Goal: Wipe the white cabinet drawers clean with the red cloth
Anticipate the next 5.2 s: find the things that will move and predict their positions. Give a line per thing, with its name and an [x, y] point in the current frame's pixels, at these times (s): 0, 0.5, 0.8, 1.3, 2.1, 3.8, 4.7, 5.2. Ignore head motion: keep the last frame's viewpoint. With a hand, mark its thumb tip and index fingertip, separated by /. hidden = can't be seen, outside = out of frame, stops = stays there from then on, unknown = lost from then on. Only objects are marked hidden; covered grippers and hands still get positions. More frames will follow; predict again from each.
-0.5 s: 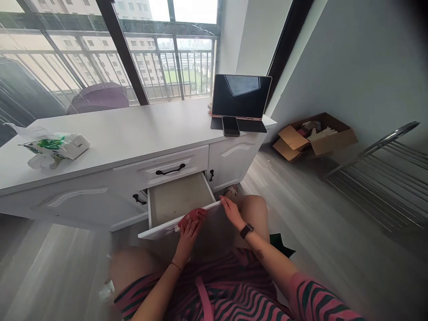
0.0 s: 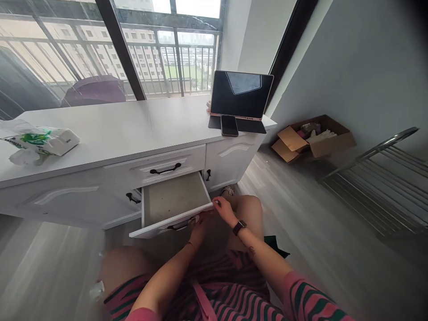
red patterned cloth: [202, 218] [168, 232] [150, 235] [175, 224] [153, 235] [166, 262] [173, 268] [168, 283]
white drawer with black handle: [175, 223] [175, 223] [174, 221] [174, 221] [177, 219] [171, 188] stops
left hand: [208, 224]/[215, 214] [168, 239]/[177, 233] [148, 247]/[161, 239] [169, 238]/[182, 231] [154, 250]/[169, 235] [159, 265]/[160, 248] [171, 273]/[168, 258] unknown
right hand: [215, 201]/[212, 202] [214, 201]/[213, 202] [208, 204]/[206, 205] [204, 204]/[203, 207] [194, 212]/[191, 210] [183, 247]/[171, 254] [177, 277]/[173, 258] [171, 285]/[165, 267]

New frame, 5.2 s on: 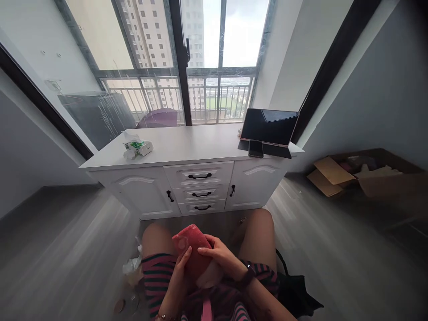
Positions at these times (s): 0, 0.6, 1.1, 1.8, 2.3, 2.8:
red patterned cloth: [197, 251] [187, 256] [185, 248] [181, 225] [185, 224] [171, 220]
white drawer with black handle: [200, 175] [200, 175] [200, 175] [199, 176] [200, 184] [201, 192]
right hand: [199, 251]/[194, 241] [194, 242]/[189, 237] [202, 217]/[201, 219] [201, 183]/[201, 178] [200, 191]/[201, 187] [201, 199]/[201, 197]

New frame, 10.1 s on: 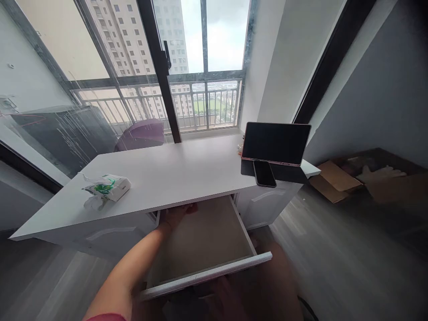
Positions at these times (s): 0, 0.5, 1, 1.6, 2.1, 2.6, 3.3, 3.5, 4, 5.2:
red patterned cloth: [186, 210] [185, 228] [187, 264] [108, 288] outside [182, 289] [248, 269] [248, 272] [181, 295] [241, 273]
white drawer with black handle: [209, 277] [204, 278] [207, 280] [206, 292] [206, 288] [204, 284] [206, 286] [206, 284] stops
left hand: [188, 210]/[191, 200] [190, 226]/[191, 229] [175, 275]/[184, 279] outside/[106, 295] outside [197, 303]/[194, 292] [259, 289]/[266, 279] [256, 290]/[260, 281] [199, 307]/[206, 299] [249, 297]/[255, 284]
right hand: [209, 302]/[205, 285] [210, 298]/[206, 288] [212, 302]/[208, 293] [268, 282]/[261, 263] [268, 280]/[260, 261] [264, 272]/[257, 257] [272, 267]/[259, 255] [268, 267]/[259, 256] [267, 266]/[259, 258] [266, 265]/[260, 259]

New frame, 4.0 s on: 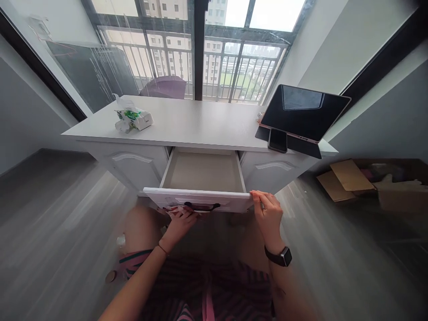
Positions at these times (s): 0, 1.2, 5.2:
red patterned cloth: [179, 210] [230, 204] [167, 209]
white drawer with black handle: [201, 202] [200, 200] [203, 161]
left hand: [191, 221]/[197, 219] [232, 218]/[239, 213] [163, 212]/[175, 216]
right hand: [255, 196]/[250, 194] [254, 195]/[250, 194] [209, 207]/[206, 202]

